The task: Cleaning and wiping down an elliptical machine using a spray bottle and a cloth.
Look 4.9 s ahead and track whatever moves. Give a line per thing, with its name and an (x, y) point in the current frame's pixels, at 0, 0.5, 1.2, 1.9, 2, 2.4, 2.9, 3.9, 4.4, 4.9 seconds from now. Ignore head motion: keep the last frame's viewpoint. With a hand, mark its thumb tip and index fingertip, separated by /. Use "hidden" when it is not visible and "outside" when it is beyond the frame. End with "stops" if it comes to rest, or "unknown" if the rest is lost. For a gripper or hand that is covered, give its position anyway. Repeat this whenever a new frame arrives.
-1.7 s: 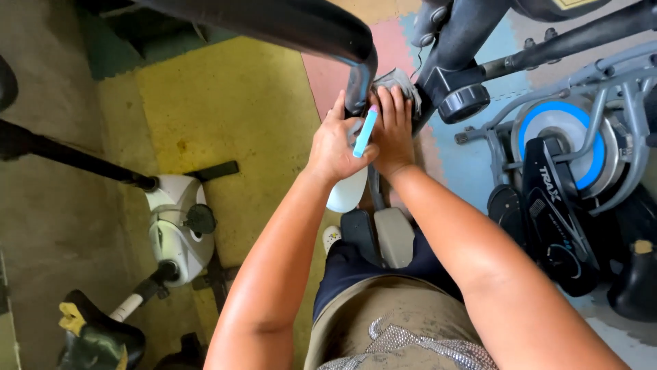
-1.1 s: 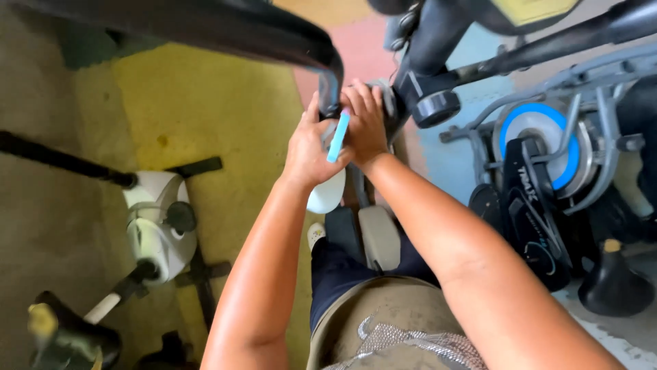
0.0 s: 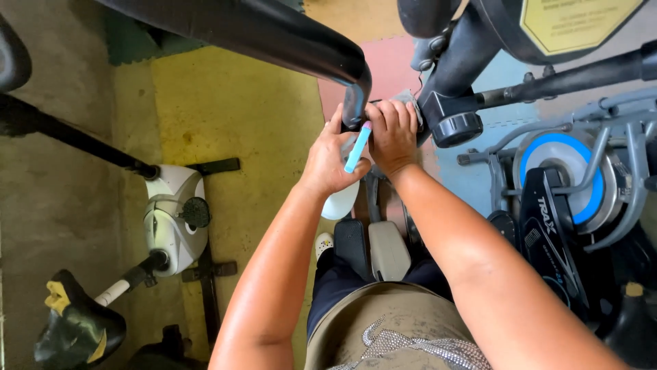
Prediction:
white spray bottle with blue trigger head: (345, 184) (344, 188) (347, 184) (336, 210) (336, 225) (320, 229) (299, 228) (283, 217) (288, 219) (293, 216)
gray cleaning cloth: (400, 109) (401, 109) (381, 114) (361, 119) (365, 116) (361, 128) (283, 132) (342, 109) (306, 105) (309, 112)
left hand: (362, 161)/(364, 141) (357, 165)/(362, 143) (361, 164)/(363, 141) (345, 193)/(344, 166) (344, 208)/(340, 185) (331, 210)/(328, 192) (300, 204)/(293, 189) (285, 184)/(275, 165) (293, 187)/(282, 166) (296, 186)/(288, 165)
right hand: (368, 124)/(370, 106) (355, 135)/(359, 123) (365, 135)/(369, 121) (356, 144)/(347, 117) (341, 136)/(335, 115) (364, 149)/(346, 131) (301, 152)/(269, 144) (338, 126)/(328, 108) (318, 105)/(313, 84) (306, 123)/(313, 91)

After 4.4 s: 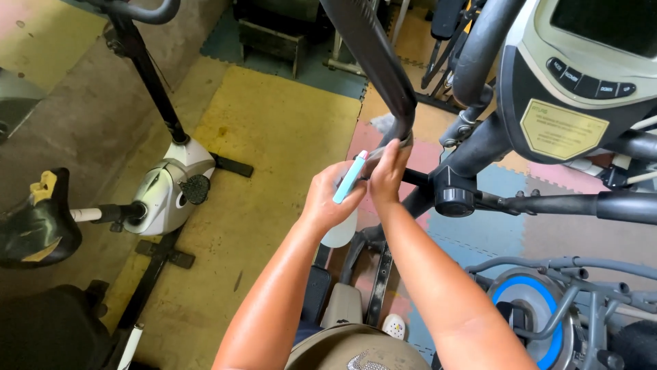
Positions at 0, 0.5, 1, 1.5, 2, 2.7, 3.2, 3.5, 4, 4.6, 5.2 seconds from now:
white spray bottle with blue trigger head: (342, 211) (346, 211) (347, 212) (348, 211) (348, 213) (344, 217) (344, 220) (346, 220) (357, 225) (405, 250) (410, 247)
gray cleaning cloth: (389, 138) (396, 142) (384, 136) (393, 122) (396, 123) (394, 144) (389, 149) (384, 152) (392, 159) (515, 197) (460, 208)
left hand: (362, 187)/(361, 167) (364, 188)/(365, 170) (366, 188)/(365, 170) (367, 184)/(366, 175) (368, 186)/(366, 174) (364, 192)/(363, 182) (363, 197)/(362, 182) (364, 198)/(364, 185) (378, 201)/(379, 193) (432, 247)/(433, 235) (435, 244)/(438, 230)
right hand: (401, 142)/(401, 127) (390, 148)/(407, 129) (377, 142)/(397, 127) (381, 121)/(409, 94) (383, 124)/(407, 96) (389, 118)/(407, 103) (376, 143)/(398, 135) (386, 138)/(400, 129) (388, 168)/(400, 141) (482, 213)/(507, 191) (446, 195)/(440, 183)

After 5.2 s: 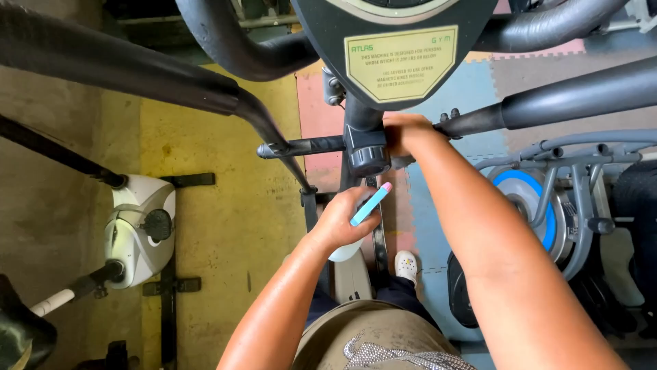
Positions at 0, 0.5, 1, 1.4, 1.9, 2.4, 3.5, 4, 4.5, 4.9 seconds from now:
white spray bottle with blue trigger head: (353, 230) (359, 223) (364, 222) (385, 219) (393, 200) (397, 199) (397, 195) (396, 198) (348, 223) (338, 231)
gray cleaning cloth: (402, 156) (420, 133) (402, 124) (457, 153) (464, 107) (492, 93) (446, 156) (429, 146) (408, 133) (421, 144)
left hand: (376, 219)/(377, 200) (385, 211)/(386, 191) (392, 209)/(395, 187) (415, 200)/(415, 181) (430, 176)/(426, 162) (433, 172)/(428, 156) (431, 171)/(426, 151) (429, 172)/(425, 154) (373, 200)/(373, 185) (363, 203)/(363, 188)
right hand: (383, 149)/(375, 137) (379, 149)/(385, 123) (384, 158)/(378, 129) (482, 149)/(466, 144) (441, 120)/(461, 106) (480, 91)/(485, 84) (438, 167)/(441, 153) (413, 165)/(417, 148) (389, 158)/(405, 125) (382, 143)/(376, 135)

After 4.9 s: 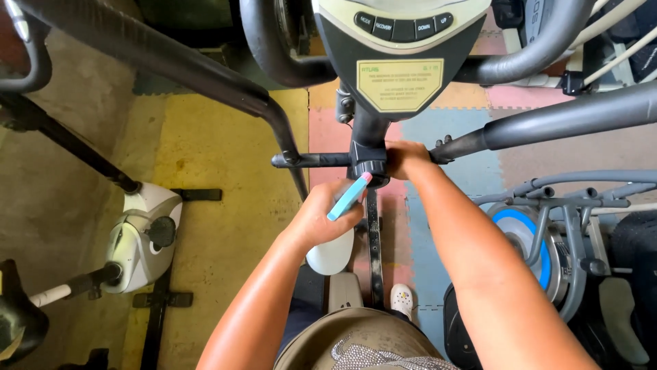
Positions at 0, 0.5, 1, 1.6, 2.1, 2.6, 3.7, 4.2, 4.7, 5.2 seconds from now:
white spray bottle with blue trigger head: (335, 235) (328, 242) (326, 243) (329, 242) (329, 242) (338, 237) (347, 228) (348, 226) (336, 234) (343, 236)
gray cleaning cloth: (419, 169) (434, 182) (406, 160) (377, 142) (370, 126) (367, 117) (379, 140) (447, 98) (439, 104) (401, 123)
left hand: (358, 211)/(360, 199) (348, 217)/(350, 203) (347, 212)/(346, 201) (349, 214)/(349, 198) (351, 213)/(350, 197) (362, 209)/(362, 191) (374, 199)/(373, 180) (375, 200)/(374, 185) (362, 209)/(361, 191) (370, 209)/(369, 193)
right hand: (385, 167)/(380, 161) (440, 184)/(444, 170) (402, 184)/(402, 168) (377, 163)/(373, 143) (373, 162)/(377, 133) (374, 147)/(389, 114) (382, 160)/(382, 142) (424, 98)/(455, 75) (414, 90)/(422, 74) (405, 100)/(403, 93)

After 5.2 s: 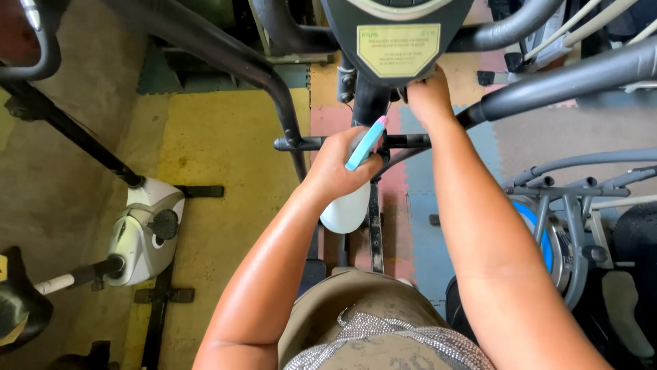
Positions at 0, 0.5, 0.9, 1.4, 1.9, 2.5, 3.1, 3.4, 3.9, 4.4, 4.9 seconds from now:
white spray bottle with blue trigger head: (351, 188) (341, 192) (317, 202) (319, 199) (314, 194) (366, 170) (364, 177) (369, 169) (372, 173) (355, 168) (353, 166)
gray cleaning cloth: (406, 92) (414, 110) (356, 69) (365, 58) (391, 141) (416, 64) (456, 94) (451, 94) (450, 92) (385, 39) (387, 25)
left hand: (377, 161)/(376, 147) (364, 161)/(363, 149) (335, 168)/(334, 159) (338, 168)/(337, 154) (338, 162)/(336, 147) (382, 133)/(380, 116) (419, 124)/(387, 120) (427, 118)/(390, 114) (435, 114)/(390, 119) (407, 115)/(366, 86) (399, 109)/(368, 92)
right hand: (410, 69)/(408, 63) (414, 110)/(423, 96) (382, 64)/(360, 67) (389, 42)/(376, 36) (394, 146)/(389, 138) (392, 135)/(394, 74) (464, 130)/(444, 107) (459, 131)/(436, 107) (450, 133)/(433, 103) (380, 84)/(366, 50) (383, 69)/(373, 39)

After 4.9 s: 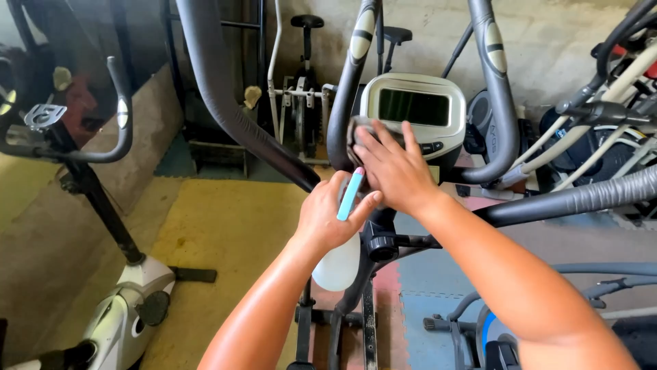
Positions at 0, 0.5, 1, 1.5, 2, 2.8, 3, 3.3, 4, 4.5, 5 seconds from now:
white spray bottle with blue trigger head: (340, 244) (341, 244) (344, 242) (368, 244) (371, 248) (366, 252) (362, 250) (375, 249) (361, 261) (360, 252) (352, 257)
gray cleaning cloth: (372, 140) (422, 189) (370, 152) (429, 172) (485, 185) (398, 169) (442, 162) (411, 167) (428, 173) (441, 164) (433, 163)
left hand: (379, 199)/(355, 185) (382, 202)/(360, 194) (384, 201)/(363, 199) (414, 200)/(391, 199) (424, 201)/(394, 205) (419, 203)/(391, 199) (416, 206)/(378, 213) (423, 207)/(391, 193) (406, 213)/(385, 191) (407, 215)/(381, 208) (399, 211)/(379, 184)
right hand: (368, 170)/(361, 148) (424, 211)/(414, 186) (365, 186)/(359, 154) (433, 197)/(434, 167) (489, 191)/(487, 168) (398, 197)/(392, 178) (443, 181)/(435, 163) (396, 203)/(394, 182) (425, 183)/(426, 169) (434, 180)/(436, 169) (425, 177)/(427, 167)

